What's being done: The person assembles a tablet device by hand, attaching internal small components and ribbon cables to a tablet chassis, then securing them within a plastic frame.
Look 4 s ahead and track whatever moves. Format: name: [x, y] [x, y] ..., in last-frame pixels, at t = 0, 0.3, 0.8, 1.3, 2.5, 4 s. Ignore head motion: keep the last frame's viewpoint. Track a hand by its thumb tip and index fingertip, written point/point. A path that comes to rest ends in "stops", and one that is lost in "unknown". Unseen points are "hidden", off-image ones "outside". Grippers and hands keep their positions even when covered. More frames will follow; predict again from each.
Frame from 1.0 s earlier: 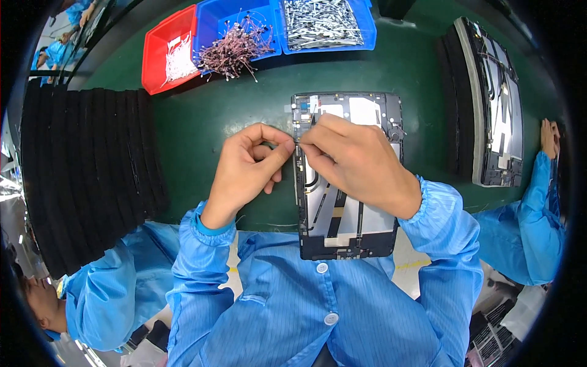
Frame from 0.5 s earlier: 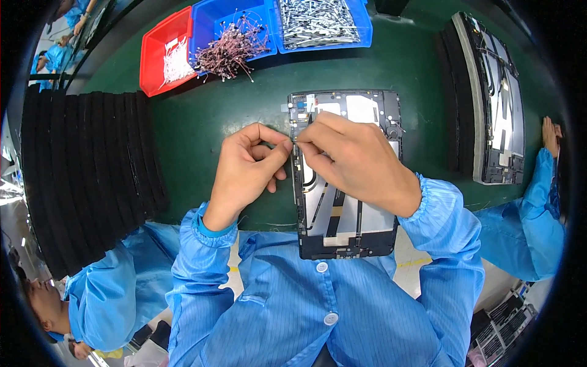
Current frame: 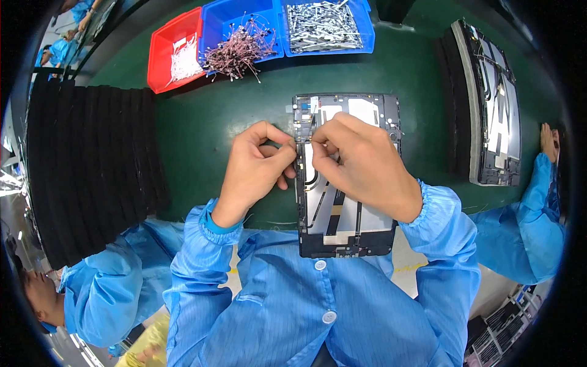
left hand: [294, 146]/[288, 145] [299, 141]/[290, 136] [312, 135]/[301, 128] [307, 129]/[300, 129] [273, 93]/[277, 94] [143, 60]/[146, 55]
right hand: [321, 151]/[323, 144] [326, 145]/[330, 140] [329, 33]/[327, 30] [336, 37]/[331, 31] [270, 82]/[272, 83] [382, 124]/[385, 123]

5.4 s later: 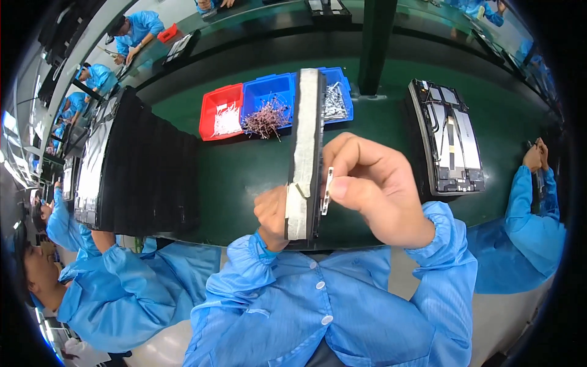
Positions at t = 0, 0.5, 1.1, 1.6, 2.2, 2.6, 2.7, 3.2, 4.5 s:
tablet chassis with ribbon cables on foam pad: [307, 156] [304, 153] [306, 157] [306, 157] [317, 162] [333, 159] [376, 161] [459, 134] [455, 124]
left hand: [311, 199]/[301, 183] [312, 191]/[298, 176] [313, 201]/[305, 189] [308, 196]/[306, 191] [313, 199]/[305, 177] [312, 183]/[312, 164] [353, 164]/[357, 155] [449, 154]/[421, 131] [452, 141]/[423, 139]
right hand: [337, 183]/[339, 181] [325, 182]/[326, 181] [328, 190]/[333, 193] [330, 183]/[331, 184] [331, 221]/[341, 182] [416, 190]/[419, 152] [439, 192]/[437, 161] [490, 150]/[482, 142] [496, 155]/[485, 152]

